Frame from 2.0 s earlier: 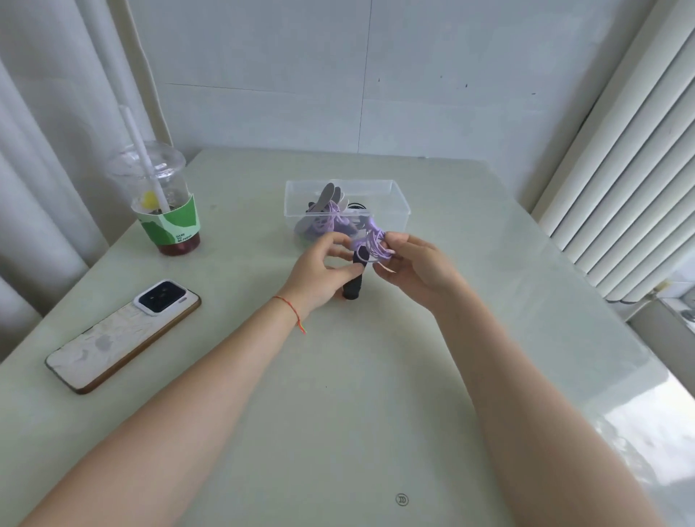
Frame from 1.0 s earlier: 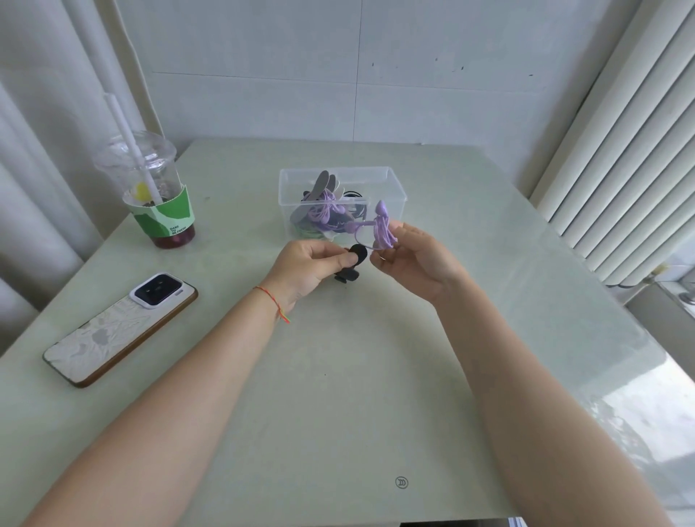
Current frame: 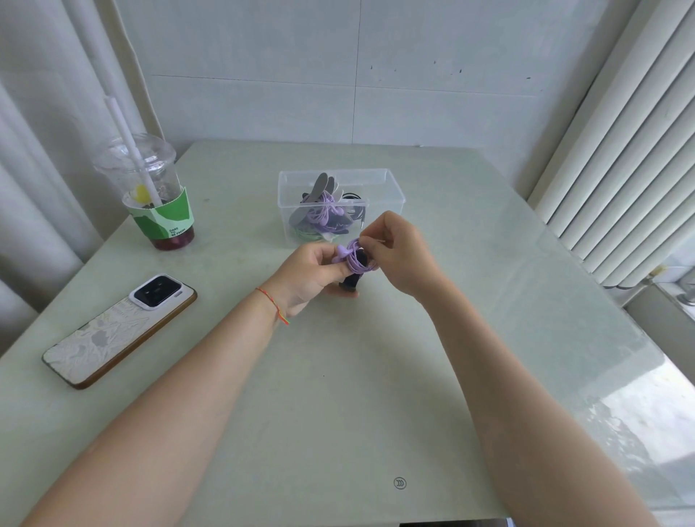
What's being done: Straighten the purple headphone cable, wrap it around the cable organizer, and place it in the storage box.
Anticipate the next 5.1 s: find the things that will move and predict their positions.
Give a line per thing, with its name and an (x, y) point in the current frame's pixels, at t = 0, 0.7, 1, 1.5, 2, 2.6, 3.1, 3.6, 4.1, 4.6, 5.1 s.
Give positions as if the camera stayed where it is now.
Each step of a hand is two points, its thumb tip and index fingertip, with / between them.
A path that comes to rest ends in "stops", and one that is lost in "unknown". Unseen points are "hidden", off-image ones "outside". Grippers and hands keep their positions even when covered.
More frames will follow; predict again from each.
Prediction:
purple headphone cable: (354, 258) (345, 260) (343, 267) (346, 264) (344, 258) (344, 260) (349, 268) (350, 264) (353, 266) (356, 260) (357, 247)
black cable organizer: (355, 271) (355, 274) (349, 281) (353, 278) (352, 274) (351, 276) (354, 284) (355, 280) (357, 277) (360, 260) (359, 245)
left hand: (362, 264)/(364, 264) (359, 280)/(362, 258) (356, 289)/(362, 277) (358, 288)/(365, 275) (361, 284)/(361, 265) (353, 285)/(348, 270) (362, 295)/(353, 271) (359, 289)/(356, 265) (360, 287)/(365, 250) (362, 274)/(361, 245) (345, 236)/(361, 233)
right hand: (365, 241)/(368, 242) (362, 245)/(362, 245) (356, 252)/(357, 250) (356, 249)/(357, 246) (358, 243)/(357, 243) (358, 246)/(355, 245) (363, 254)/(364, 253) (364, 254)/(359, 258) (365, 253)/(362, 257) (363, 247)/(366, 250) (375, 232)/(375, 235)

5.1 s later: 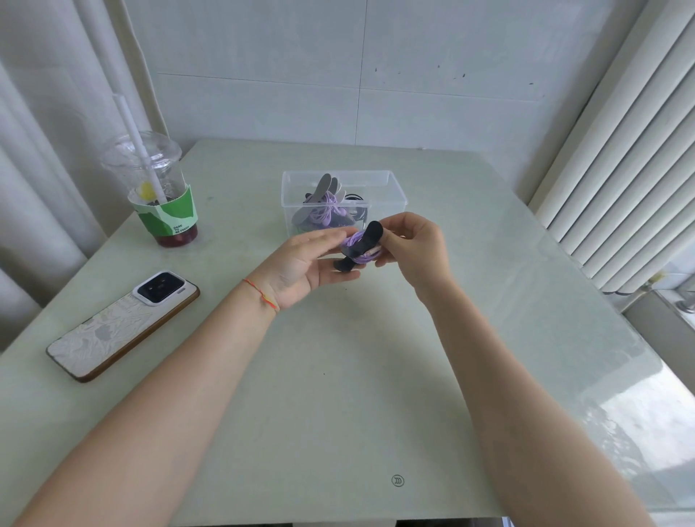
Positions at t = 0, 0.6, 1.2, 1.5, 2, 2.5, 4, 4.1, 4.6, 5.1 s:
purple headphone cable: (358, 247) (347, 239) (347, 262) (349, 256) (351, 247) (351, 243) (343, 218) (343, 202) (365, 224) (365, 224)
black cable organizer: (361, 246) (353, 237) (352, 263) (349, 257) (347, 248) (346, 243) (344, 216) (345, 197) (366, 223) (366, 223)
left hand: (347, 236)/(363, 234) (337, 234)/(339, 227) (342, 248)/(345, 246) (335, 244)/(341, 244) (322, 232)/(331, 227) (318, 231)/(322, 229) (326, 204)/(332, 215) (322, 185)/(326, 194) (291, 173)/(294, 193) (287, 181)/(287, 166)
right hand: (376, 232)/(377, 236) (370, 230)/(367, 239) (355, 262)/(358, 269) (352, 257)/(362, 255) (360, 249)/(368, 245) (361, 247)/(369, 244) (363, 223)/(364, 210) (365, 204)/(363, 193) (381, 160)/(383, 179) (406, 159)/(385, 183)

